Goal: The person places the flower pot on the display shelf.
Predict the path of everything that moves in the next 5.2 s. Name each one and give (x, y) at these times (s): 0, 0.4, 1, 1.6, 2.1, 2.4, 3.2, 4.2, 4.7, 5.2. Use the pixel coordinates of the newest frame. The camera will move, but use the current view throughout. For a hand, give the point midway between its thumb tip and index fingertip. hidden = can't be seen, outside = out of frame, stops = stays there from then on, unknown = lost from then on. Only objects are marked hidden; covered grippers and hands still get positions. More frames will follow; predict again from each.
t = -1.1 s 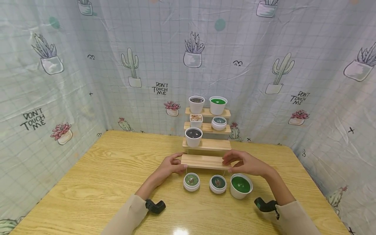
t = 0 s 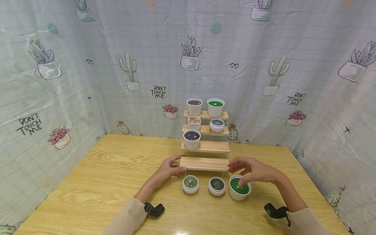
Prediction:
right hand: (232, 174) (235, 181) (237, 186) (237, 187) (238, 188) (237, 186) (237, 183) (234, 182) stops

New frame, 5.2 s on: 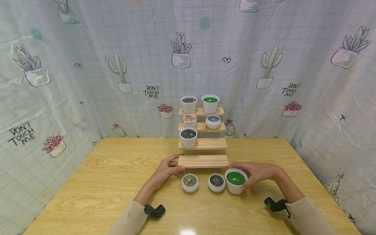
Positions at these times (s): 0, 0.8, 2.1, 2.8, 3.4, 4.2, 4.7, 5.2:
large white pot with bright green filling: (236, 181) (235, 178) (227, 158) (218, 142) (218, 138) stops
right hand: (232, 180) (232, 177) (224, 158) (214, 140) (215, 135) (217, 137) stops

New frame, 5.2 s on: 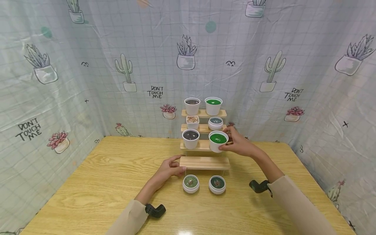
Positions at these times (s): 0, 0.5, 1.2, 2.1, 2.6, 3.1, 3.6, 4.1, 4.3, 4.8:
right hand: (220, 140) (221, 140) (224, 142) (230, 147) (228, 163) (228, 166) (226, 167) stops

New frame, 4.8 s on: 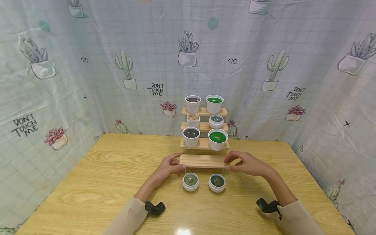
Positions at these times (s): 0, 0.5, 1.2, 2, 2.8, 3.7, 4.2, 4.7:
right hand: (226, 166) (226, 165) (225, 165) (219, 178) (217, 182) (216, 184) (217, 180) (216, 179)

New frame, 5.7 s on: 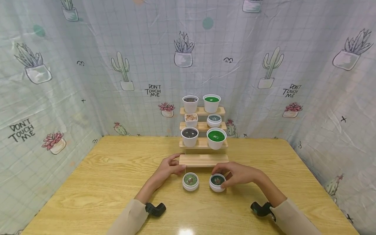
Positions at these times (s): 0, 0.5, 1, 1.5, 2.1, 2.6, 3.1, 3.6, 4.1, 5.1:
small round white pot with dark teal filling: (217, 182) (217, 180) (214, 169) (203, 157) (194, 155) (193, 158) (191, 158) stops
right hand: (215, 182) (215, 179) (212, 168) (202, 155) (191, 155) (190, 156) (189, 157) (188, 157) (190, 156) (201, 170)

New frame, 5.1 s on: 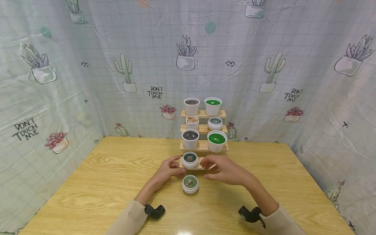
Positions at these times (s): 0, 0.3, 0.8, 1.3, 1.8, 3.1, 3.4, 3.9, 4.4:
small round white pot with light green filling: (190, 184) (190, 184) (190, 184) (190, 184) (189, 189) (193, 196) stops
right hand: (201, 172) (199, 177) (195, 183) (192, 183) (190, 188) (188, 199) stops

